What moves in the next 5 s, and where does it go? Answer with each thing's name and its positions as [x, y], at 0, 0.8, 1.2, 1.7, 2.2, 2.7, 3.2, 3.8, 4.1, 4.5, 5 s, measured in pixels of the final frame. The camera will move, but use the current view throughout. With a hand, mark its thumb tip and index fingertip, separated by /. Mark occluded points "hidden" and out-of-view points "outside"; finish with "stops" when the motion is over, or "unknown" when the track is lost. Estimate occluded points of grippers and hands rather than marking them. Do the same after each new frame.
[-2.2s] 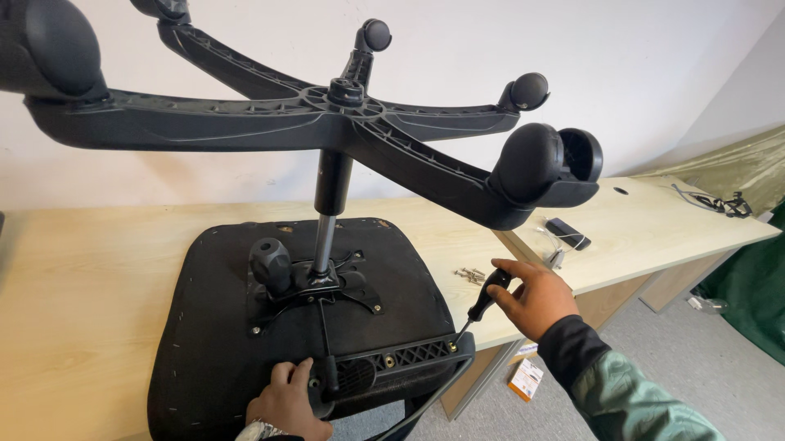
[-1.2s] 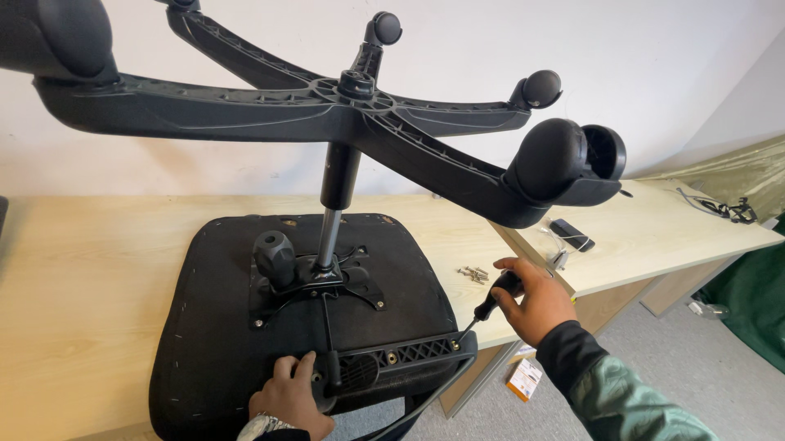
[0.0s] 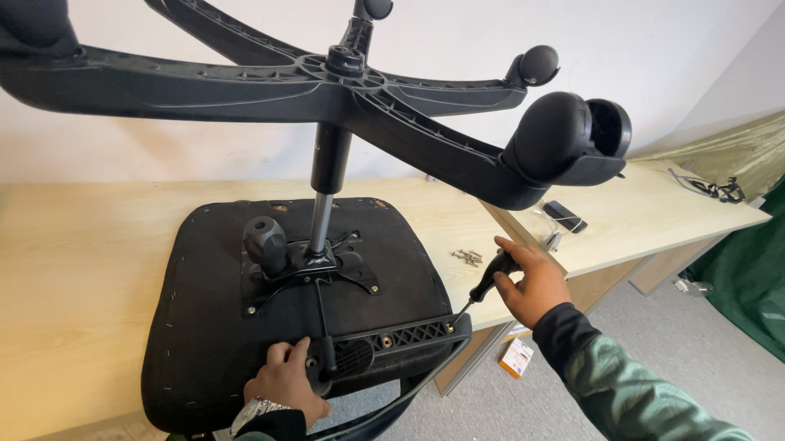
left hand: [326, 414]/[302, 344] [339, 404]/[300, 341] [337, 405]/[301, 342] [330, 405]/[300, 345] stops
right hand: [494, 275]/[496, 238] [485, 274]/[492, 242] [486, 271]/[490, 239] [490, 273]/[490, 239] [481, 270]/[487, 238] [479, 279]/[492, 252] [483, 282]/[484, 245] [486, 288]/[468, 242] [491, 286]/[474, 247] [496, 281]/[476, 240] [495, 276]/[478, 239]

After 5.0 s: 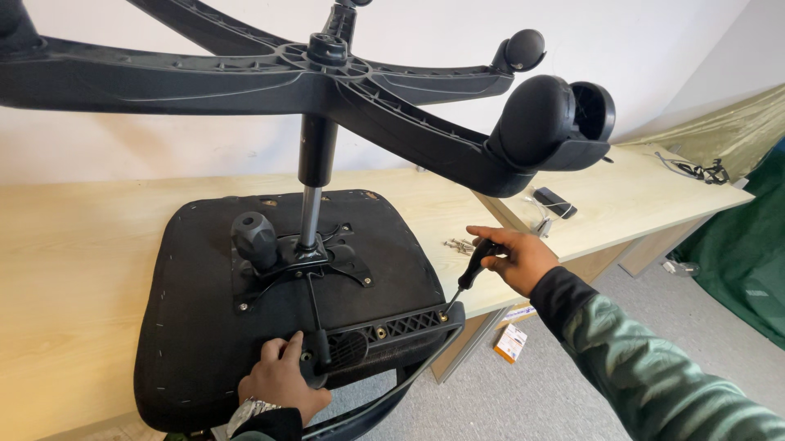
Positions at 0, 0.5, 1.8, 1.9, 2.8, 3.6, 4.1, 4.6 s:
right hand: [486, 265]/[470, 229] [486, 269]/[471, 245] [476, 268]/[475, 238] [468, 265]/[479, 236] [467, 261]/[468, 230] [464, 263]/[457, 238] [460, 259]/[473, 234] [475, 272]/[466, 255]

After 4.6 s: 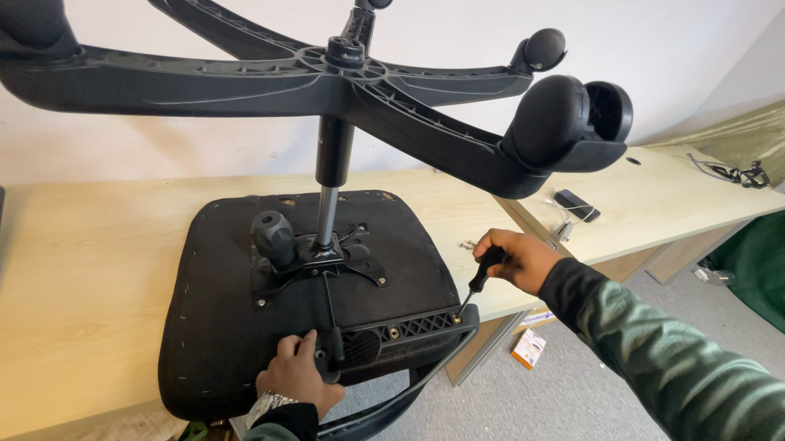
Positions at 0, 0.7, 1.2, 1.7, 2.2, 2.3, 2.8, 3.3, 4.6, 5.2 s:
right hand: [489, 273]/[479, 256] [489, 263]/[494, 243] [478, 274]/[476, 252] [466, 267]/[473, 237] [481, 273]/[477, 249] [479, 269]/[480, 244] [469, 261]/[489, 240] [480, 267]/[470, 251] [470, 258]/[476, 229] [471, 259]/[481, 231]

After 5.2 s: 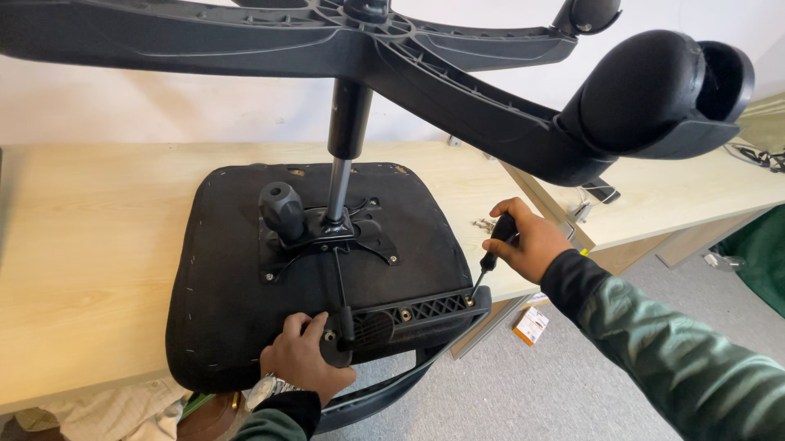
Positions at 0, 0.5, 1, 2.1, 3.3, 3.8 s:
right hand: [487, 243]/[499, 214] [492, 247]/[485, 213] [500, 254]/[488, 235] [497, 255]/[491, 231] [490, 251]/[490, 218] [484, 246]/[498, 207]

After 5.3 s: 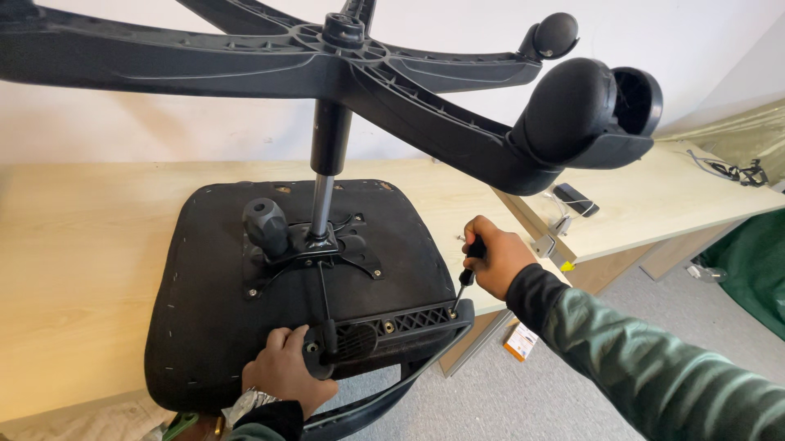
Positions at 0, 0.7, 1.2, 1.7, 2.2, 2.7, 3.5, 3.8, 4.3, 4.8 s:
black-handled screwdriver: [470, 268] [487, 286] [555, 277] [496, 281] [482, 276] [475, 273] [477, 269] [470, 271] [475, 346] [448, 370]
black plastic chair armrest: [408, 325] [408, 323] [406, 326] [415, 317] [380, 340] [367, 348] [424, 327] [384, 336] stops
metal screw: hidden hidden hidden hidden hidden hidden hidden hidden [435, 312] [404, 337]
left hand: [323, 385]/[299, 329] [325, 387]/[297, 328] [321, 383]/[293, 328] [385, 350]/[360, 286] [472, 304]/[444, 281] [455, 303]/[435, 284] [429, 295]/[422, 281] [362, 295]/[366, 290] [266, 344]/[263, 339] [304, 370]/[289, 337]
right hand: [473, 262]/[474, 243] [488, 289]/[486, 257] [532, 261]/[534, 256] [485, 288]/[488, 272] [478, 282]/[474, 261] [474, 277]/[468, 263] [474, 274]/[474, 273] [460, 281]/[456, 270] [436, 308]/[435, 303] [403, 330]/[399, 320]

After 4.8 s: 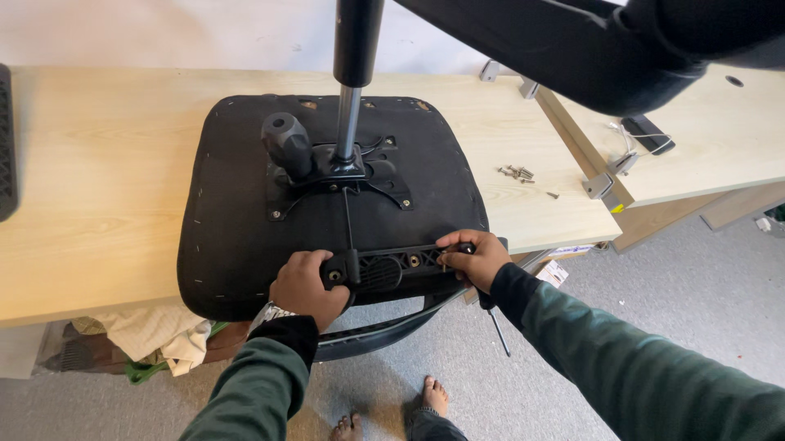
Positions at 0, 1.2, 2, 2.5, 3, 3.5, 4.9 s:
black-handled screwdriver: [486, 300] [451, 243] [436, 248] [435, 247] [435, 247] [432, 249] [474, 297]
metal screw: [443, 263] [426, 253] [418, 256] hidden hidden hidden [422, 260]
left hand: [340, 287]/[325, 254] [356, 309]/[333, 253] [358, 307]/[332, 252] [358, 305]/[331, 252] [359, 307]/[333, 253] [358, 307]/[333, 253] [357, 314]/[330, 257]
right hand: [442, 256]/[439, 246] [429, 251]/[433, 246] [423, 256]/[424, 250] [417, 255]/[425, 249] [414, 257]/[428, 255] [408, 249]/[429, 252] [439, 272]/[431, 248]

